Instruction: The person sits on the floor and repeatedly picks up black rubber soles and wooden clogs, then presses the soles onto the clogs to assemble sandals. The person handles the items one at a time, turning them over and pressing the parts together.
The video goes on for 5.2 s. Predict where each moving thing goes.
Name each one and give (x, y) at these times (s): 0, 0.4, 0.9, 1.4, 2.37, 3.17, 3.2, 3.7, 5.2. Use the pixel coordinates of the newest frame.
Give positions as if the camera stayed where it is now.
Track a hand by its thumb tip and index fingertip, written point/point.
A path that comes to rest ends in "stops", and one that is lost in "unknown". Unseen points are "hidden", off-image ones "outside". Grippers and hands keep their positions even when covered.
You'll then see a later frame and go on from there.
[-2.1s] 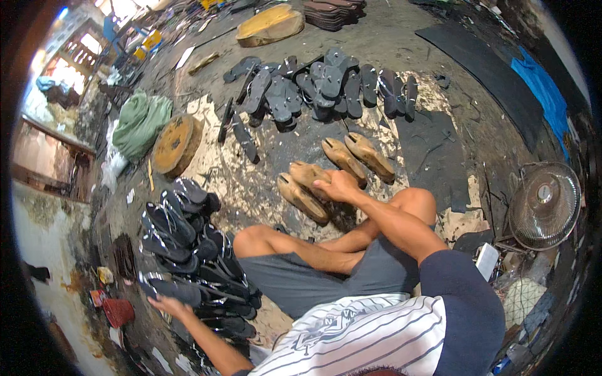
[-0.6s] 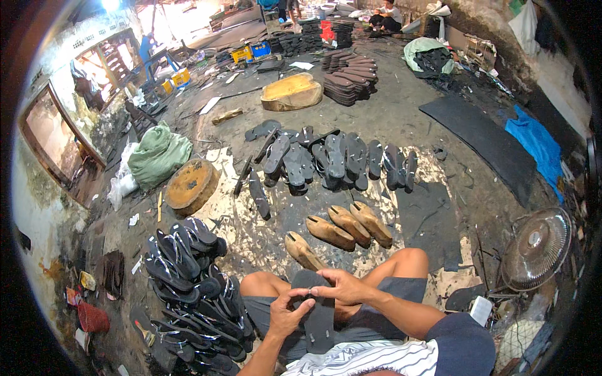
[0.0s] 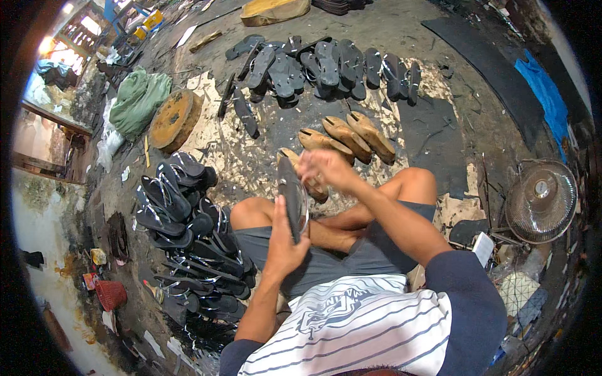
wooden shoe last: (325, 144) (322, 148) (288, 179) (276, 196) (280, 263) (310, 240) (309, 238) (312, 226) hidden
black flip-flop with silver straps: (293, 198) (256, 182) (259, 169) (259, 196) (298, 245) (297, 231) (296, 229) (301, 216) (293, 173)
left hand: (307, 229)/(282, 197) (254, 198)/(252, 189) (273, 202)/(254, 184) (211, 164)/(225, 137) (268, 280)/(253, 244) (296, 241)/(301, 236) (296, 238)/(299, 233) (266, 238)/(248, 228) (317, 224)/(284, 189)
right hand: (306, 159)/(300, 163) (329, 153)/(330, 144) (314, 214)/(321, 176) (301, 237)/(311, 199) (334, 256)/(342, 273) (316, 185)/(296, 191) (316, 185)/(295, 191) (318, 179)/(302, 193) (319, 212)/(317, 184)

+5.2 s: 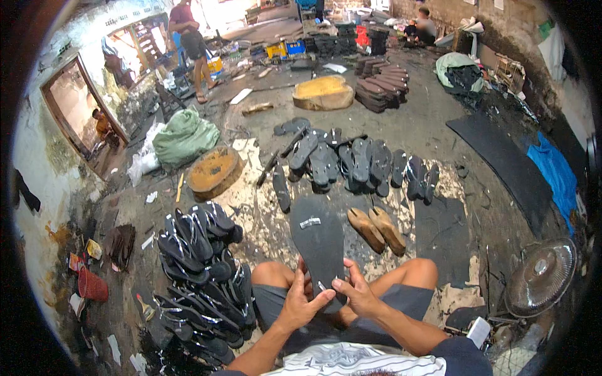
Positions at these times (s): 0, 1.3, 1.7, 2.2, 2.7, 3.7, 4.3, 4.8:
wooden shoe last: (366, 229) (366, 229) (366, 229) (366, 229) (366, 229) (366, 229) (361, 209) (298, 261)
black flip-flop with silver straps: (319, 249) (174, 314) (179, 304) stops
black flip-flop with silver straps: (379, 162) (379, 162) (381, 158) (332, 162) (318, 299) (321, 246) (278, 238) (277, 231)
left hand: (332, 292)/(310, 260) (155, 307)/(150, 307) (155, 298)/(145, 293) (263, 246)/(257, 231) (319, 295)/(317, 281) (294, 282)/(289, 268) (265, 258)/(267, 248) (283, 267)/(274, 251)
right hand: (335, 283)/(336, 262) (349, 243)/(351, 238) (377, 175)/(376, 180) (341, 219)/(339, 220) (325, 284)/(321, 276) (366, 223)/(372, 221) (372, 222)/(366, 214) (312, 291)/(322, 263)

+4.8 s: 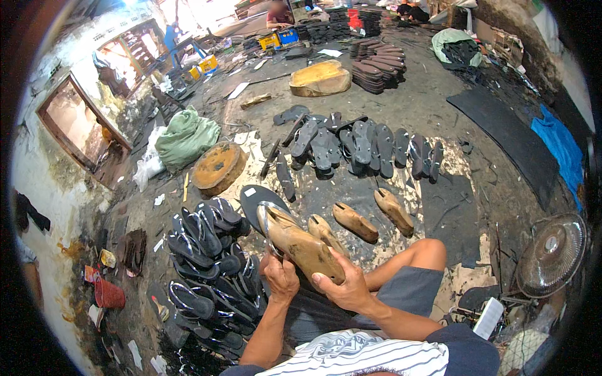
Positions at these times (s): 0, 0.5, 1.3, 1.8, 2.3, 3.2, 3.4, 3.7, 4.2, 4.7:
wooden shoe last: (303, 247) (296, 245) (312, 272) (312, 299) (309, 298) (337, 290) (336, 291) (330, 287) (321, 273) hidden
black flip-flop with silver straps: (267, 218) (272, 240) (307, 263) (326, 283) (322, 281) (326, 282) (329, 279) (345, 279) (330, 236) (331, 238)
left hand: (287, 255)/(279, 239) (229, 213)/(245, 194) (325, 282)/(293, 258) (300, 304)/(288, 278) (307, 307)/(286, 277) (322, 310)/(341, 315) (308, 298)/(310, 287) (327, 299)/(296, 255) (305, 254)/(300, 225) (338, 277)/(317, 247)
right hand: (317, 278)/(326, 248) (315, 284)/(327, 253) (319, 264)/(311, 250) (344, 292)/(346, 311) (351, 292)/(350, 310) (347, 245)/(332, 253) (339, 239)/(328, 253) (344, 227)/(321, 235) (355, 277)/(335, 257) (344, 269)/(344, 246)

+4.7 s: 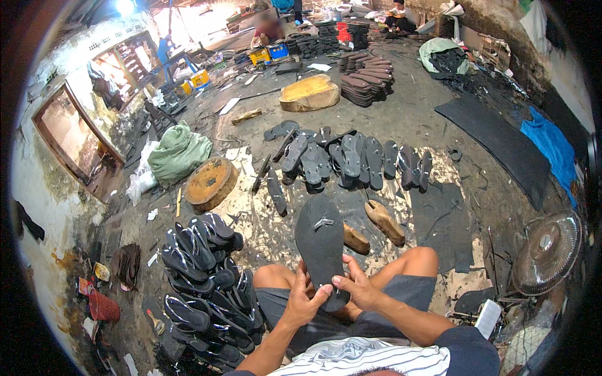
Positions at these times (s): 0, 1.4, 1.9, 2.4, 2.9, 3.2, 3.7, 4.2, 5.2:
black flip-flop with silver straps: (322, 249) (184, 310) stops
black flip-flop with silver straps: (351, 156) (351, 156) (351, 156) (346, 150) (305, 240) (305, 287) (316, 306) (305, 265) (260, 251)
left hand: (330, 287)/(309, 259) (154, 302)/(149, 302) (175, 285)/(164, 276) (274, 274)/(267, 265) (298, 254)/(292, 242) (316, 278)/(309, 264) (314, 288)/(307, 273) (323, 297)/(300, 267) (258, 270)/(260, 264)
right hand: (336, 279)/(335, 257) (364, 221)/(371, 217) (367, 178)/(378, 179) (348, 168)/(352, 169) (339, 285)/(335, 275) (342, 298)/(336, 291) (324, 290)/(323, 279) (329, 245)/(325, 242) (326, 267)/(332, 252)

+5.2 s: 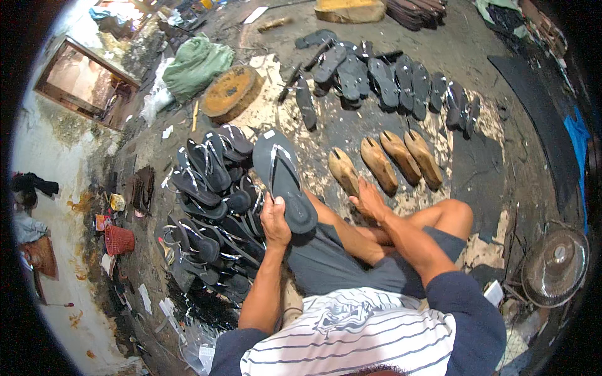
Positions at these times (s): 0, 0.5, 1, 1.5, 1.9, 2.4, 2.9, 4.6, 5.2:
pale wooden shoe last: (346, 175) (324, 194) (313, 189) (309, 212) (320, 252) (345, 242) (344, 248) hidden hidden
black flip-flop with silver straps: (284, 181) (274, 149) (282, 203) (325, 213) (345, 247) (351, 237) (346, 242) (353, 177) (356, 168)
left hand: (278, 199)/(281, 189) (286, 183)/(279, 167) (227, 151)/(252, 125) (310, 226)/(285, 204) (304, 270)/(291, 234) (361, 281)/(333, 226) (317, 253)/(343, 257) (345, 213)/(327, 176) (354, 217)/(322, 170)
right hand: (352, 197)/(360, 180) (350, 229)/(352, 202) (338, 240)/(351, 205) (340, 256)/(338, 215) (357, 254)/(365, 272) (364, 185)/(341, 203) (372, 187)/(349, 187) (369, 219)/(367, 184) (363, 207)/(366, 179)

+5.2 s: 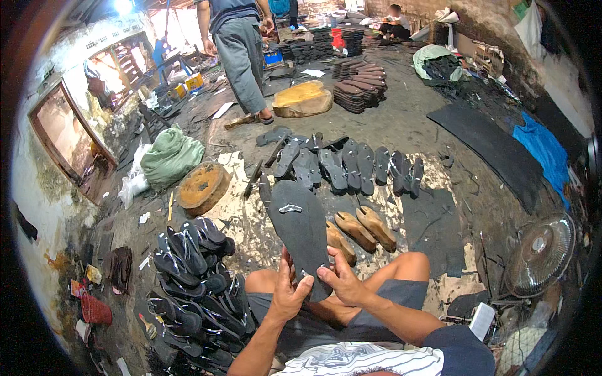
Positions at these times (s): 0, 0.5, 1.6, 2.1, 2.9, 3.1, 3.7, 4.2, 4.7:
wooden shoe last: (340, 243) (340, 243) (340, 243) (340, 243) (340, 243) (340, 243) (334, 244) (301, 259) (290, 259)
pale wooden shoe last: hidden (277, 261) (314, 253) stops
black flip-flop with silver straps: (301, 237) (236, 244) hidden hidden hidden hidden hidden hidden hidden
black flip-flop with silver straps: (332, 169) (332, 169) (332, 165) (287, 249) (325, 307) (325, 297) (273, 250) (259, 229) (254, 235)
left hand: (312, 278)/(282, 247) (222, 253)/(230, 246) (192, 269)/(186, 260) (271, 246)/(265, 235) (311, 295)/(304, 275) (324, 303)/(303, 278) (270, 272)/(265, 264) (266, 262)/(252, 248) (256, 235)/(230, 209)
right hand: (319, 271)/(321, 250) (292, 278)/(293, 261) (342, 179)/(342, 184) (311, 293)/(306, 284) (320, 297)/(319, 287) (322, 286)/(322, 277) (335, 254)/(342, 239) (320, 286)/(326, 260) (309, 292)/(317, 260)

